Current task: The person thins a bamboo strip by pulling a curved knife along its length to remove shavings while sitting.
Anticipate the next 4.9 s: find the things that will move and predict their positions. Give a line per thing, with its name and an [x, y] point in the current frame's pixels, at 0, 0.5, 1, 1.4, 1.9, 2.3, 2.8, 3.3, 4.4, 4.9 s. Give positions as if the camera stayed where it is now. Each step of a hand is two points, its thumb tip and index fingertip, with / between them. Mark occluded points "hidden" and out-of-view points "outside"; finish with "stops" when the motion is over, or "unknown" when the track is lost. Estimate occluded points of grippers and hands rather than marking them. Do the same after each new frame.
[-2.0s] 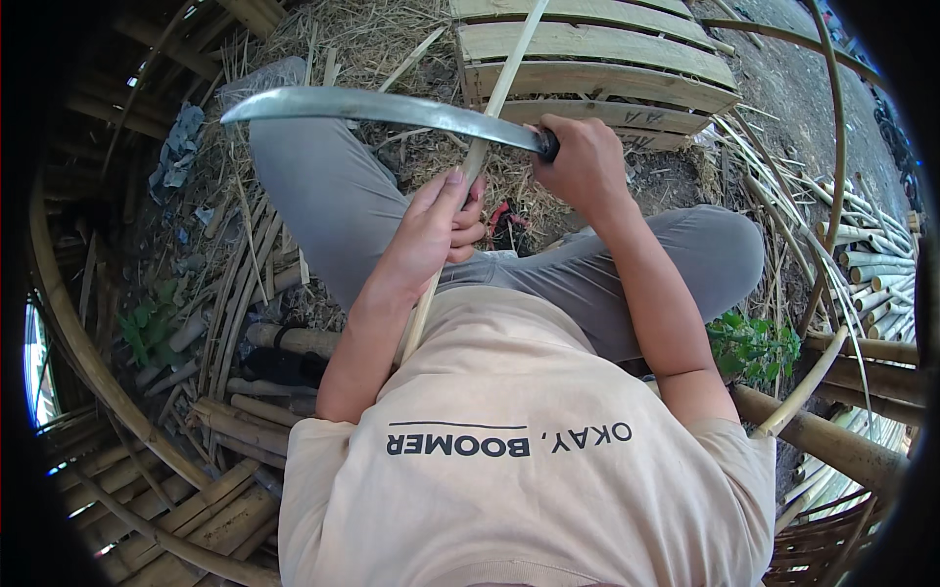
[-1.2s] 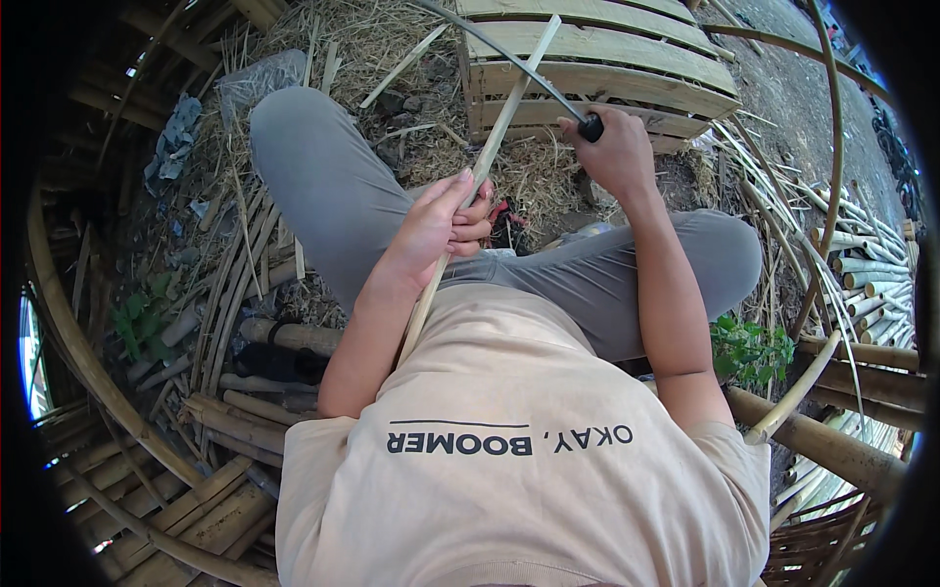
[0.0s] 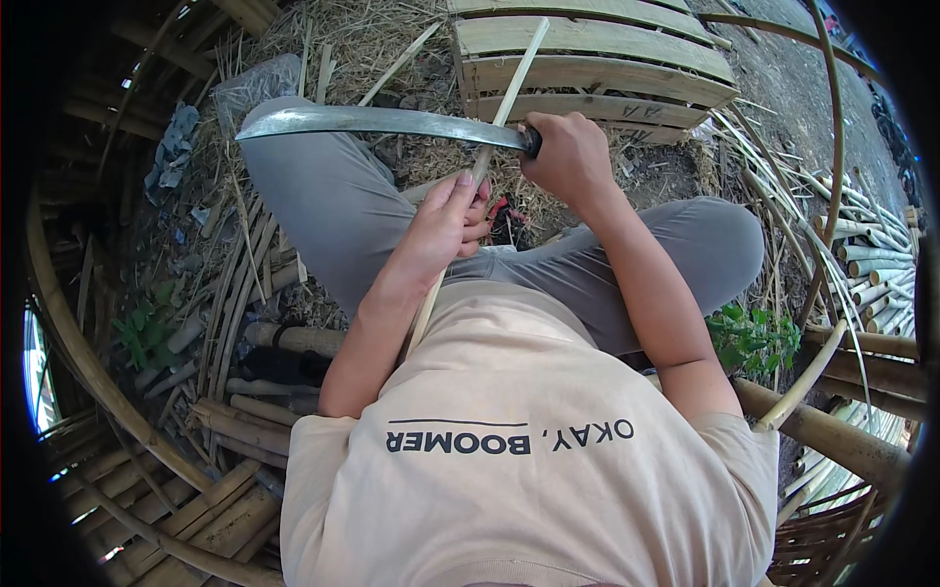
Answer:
curved knife with black handle: [416, 122] [564, 33] [486, 63] [501, 66] [541, 40] [419, 103] [407, 123] [405, 126] [407, 116] [579, 25]
thin pale bamboo strip: [477, 175] [476, 174] [479, 194] [488, 188] [418, 167] [461, 167] stops
left hand: [469, 174]/[487, 194] [466, 177]/[485, 196] [478, 184]/[494, 202] [488, 188]/[505, 208] [411, 160]/[435, 167] [452, 169]/[474, 179] [458, 172]/[484, 185] [462, 168]/[487, 183] [459, 168]/[485, 187] [448, 184]/[475, 202]
right hand: [532, 154]/[534, 140] [592, 92]/[606, 91] [532, 135]/[563, 145] [529, 160]/[550, 158] [556, 125]/[575, 137] [501, 159]/[526, 159] [523, 153]/[529, 145] [524, 138]/[537, 139] [526, 140]/[538, 140] [606, 86]/[618, 86]

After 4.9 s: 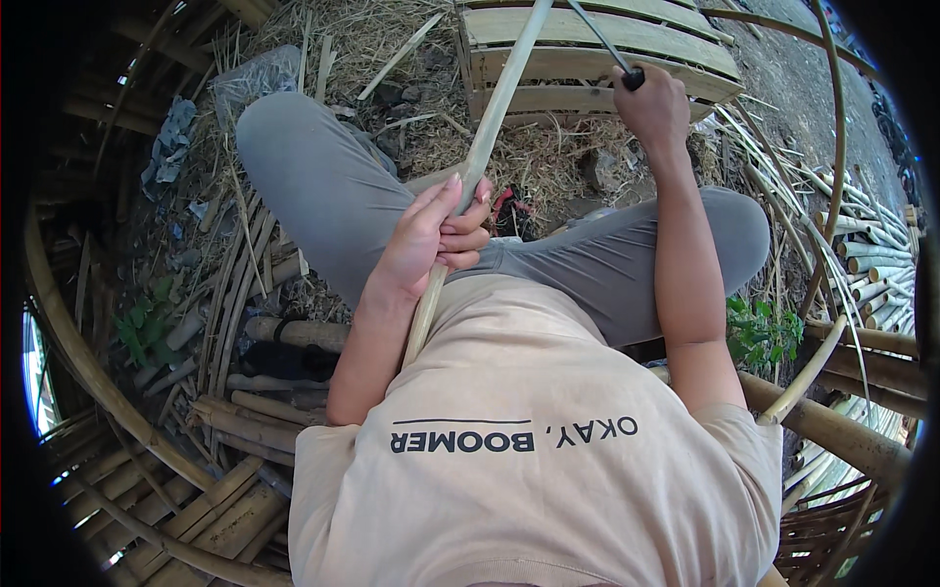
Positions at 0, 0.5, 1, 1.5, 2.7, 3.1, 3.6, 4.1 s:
curved knife with black handle: [586, 18] [445, 82] [591, 25] [609, 24] [566, 21] [523, 32] [493, 48] [523, 47]
thin pale bamboo strip: [476, 161] [478, 178] [483, 165] [423, 123] [394, 98] [410, 87] [407, 84] [429, 101]
left hand: [458, 175]/[485, 193] [475, 170]/[494, 188] [472, 177]/[492, 203] [416, 119]/[445, 120] [387, 84]/[404, 77] [390, 68]/[410, 56] [366, 69]/[381, 53] [329, 69]/[344, 69]
right hand: [613, 79]/[624, 80] [545, 126]/[559, 121] [618, 81]/[628, 81] [616, 76]/[635, 90] [593, 92]/[616, 106] [548, 112]/[573, 131] [518, 147]/[544, 157] [538, 159]/[565, 150]

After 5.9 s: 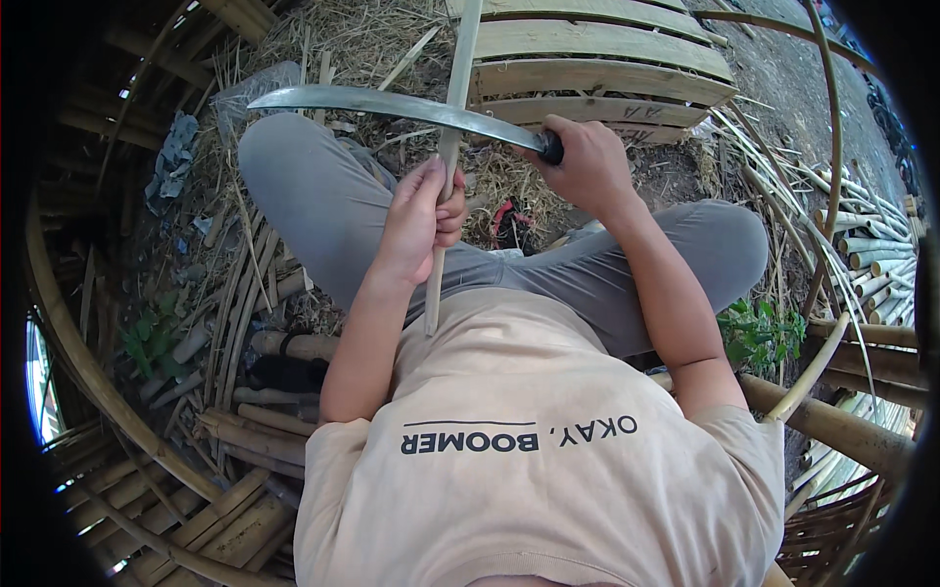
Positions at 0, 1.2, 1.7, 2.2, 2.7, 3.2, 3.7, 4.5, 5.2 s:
curved knife with black handle: [429, 112] [422, 125] [546, 52] [417, 135] [427, 117] [588, 37] [421, 129] [466, 61] [429, 135]
thin pale bamboo strip: [454, 117] [489, 120] [487, 126] [504, 129] [496, 131] [474, 136] [489, 139] [478, 143] [487, 150]
left hand: [439, 161]/[459, 180] [470, 178]/[487, 212] [471, 171]/[487, 199] [480, 182]/[496, 209] [472, 182]/[489, 210] [450, 190]/[466, 216] [474, 189]/[484, 215] [458, 202]/[471, 232] [454, 208]/[484, 213]
right hand: [523, 155]/[551, 144] [553, 139]/[562, 128] [572, 106]/[592, 119] [540, 154]/[544, 141] [550, 133]/[558, 123] [610, 85]/[621, 85] [537, 146]/[549, 141] [574, 98]/[583, 95] [543, 155]/[553, 145]

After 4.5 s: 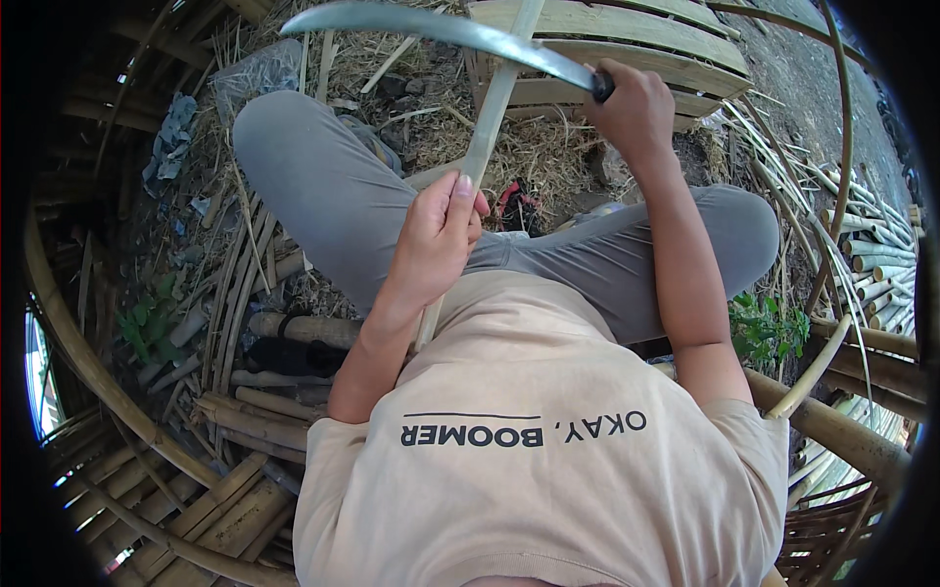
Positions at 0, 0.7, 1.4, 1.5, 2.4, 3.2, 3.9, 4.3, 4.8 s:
curved knife with black handle: [477, 37] [436, 111] [420, 132] [425, 121] [445, 103] [415, 151] [408, 158] [518, 39] [543, 25]
left hand: [467, 181]/[480, 213] [462, 187]/[493, 194] [470, 192]/[483, 202] [469, 190]/[482, 200] [467, 193]/[478, 200] [475, 192]/[485, 210] [480, 203]/[494, 216] [470, 210]/[486, 225] [469, 211]/[486, 228]
right hand: [589, 79]/[598, 76] [556, 136]/[566, 126] [544, 136]/[555, 131] [550, 128]/[561, 123] [548, 134]/[575, 123] [539, 168]/[552, 146] [538, 149]/[546, 139] [598, 100]/[604, 88] [623, 83]/[625, 74]

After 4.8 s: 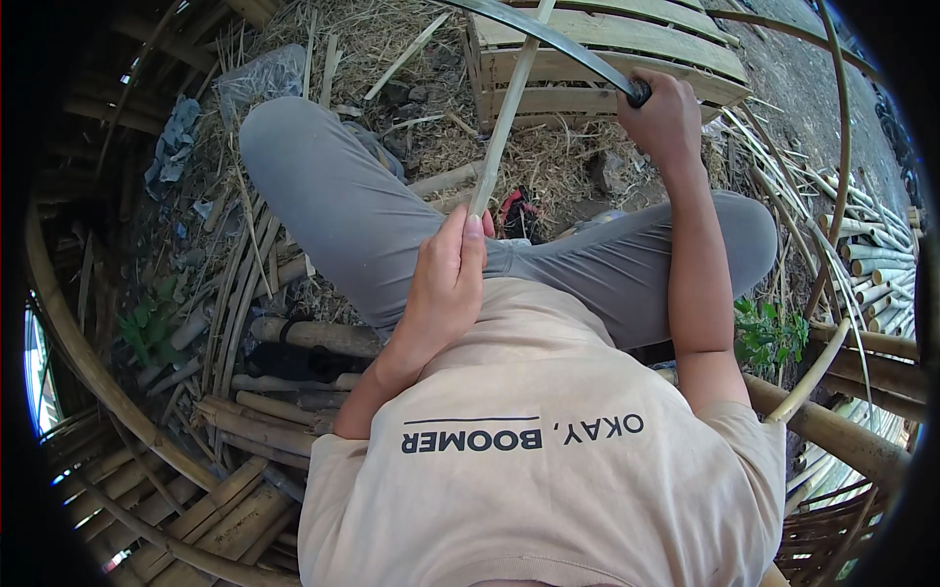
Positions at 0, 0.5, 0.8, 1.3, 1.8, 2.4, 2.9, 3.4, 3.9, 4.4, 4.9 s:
curved knife with black handle: [546, 35] [626, 22] [624, 20] [630, 18] [648, 18] [664, 22] [622, 25] [541, 33] [580, 27] [708, 15] [577, 27]
thin pale bamboo strip: [496, 144] [509, 147] [506, 138] [522, 128] [513, 124] [489, 108] [526, 140] [537, 140] [540, 155] [532, 156] [521, 157]
left hand: [475, 219]/[491, 235] [480, 219]/[492, 237] [477, 215]/[487, 234] [479, 225]/[479, 233] [460, 227]/[460, 236] [449, 218]/[456, 230] [472, 247]/[469, 253] [477, 241]/[478, 251] [481, 250]/[481, 259] [472, 254]/[476, 262] [485, 245]/[483, 243]
right hand: [625, 92]/[626, 83] [668, 78]/[674, 68] [671, 78]/[678, 70] [677, 75]/[681, 67] [675, 74]/[681, 63] [676, 80]/[689, 87] [663, 79]/[670, 77] [626, 100]/[636, 99] [660, 93]/[659, 84] [712, 68]/[723, 74] [632, 90]/[649, 97]

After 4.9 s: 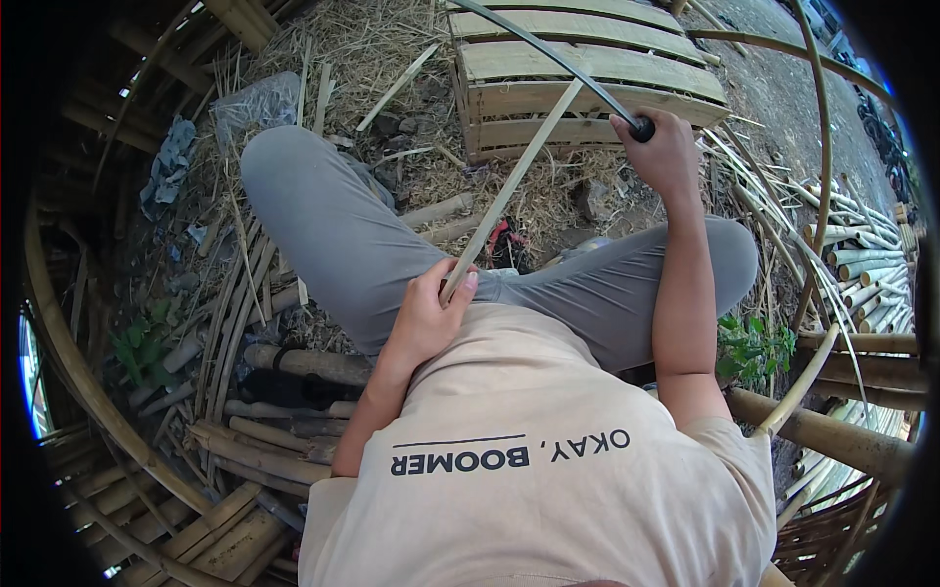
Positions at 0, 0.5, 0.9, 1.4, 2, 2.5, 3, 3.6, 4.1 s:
curved knife with black handle: [561, 60] [535, 82] [557, 61] [557, 58] [693, 52] [535, 71] [542, 73] [659, 55] [614, 67]
thin pale bamboo strip: [508, 189] [514, 185] [515, 176] [518, 178] [518, 172] [518, 181] [525, 185] [512, 175] [501, 175]
left hand: [475, 275]/[472, 273] [468, 273]/[476, 279] [474, 285]/[468, 286] [480, 293]/[467, 291] [459, 298]/[459, 309] [459, 285]/[466, 295] [474, 299]/[466, 308] [457, 293]/[460, 302] [461, 294]/[457, 299]
right hand: [614, 120]/[630, 126] [602, 130]/[622, 133] [619, 124]/[628, 122] [641, 125]/[642, 115] [699, 101]/[714, 114] [602, 128]/[617, 127] [621, 132]/[624, 119] [663, 108]/[681, 120] [587, 123]/[579, 137]

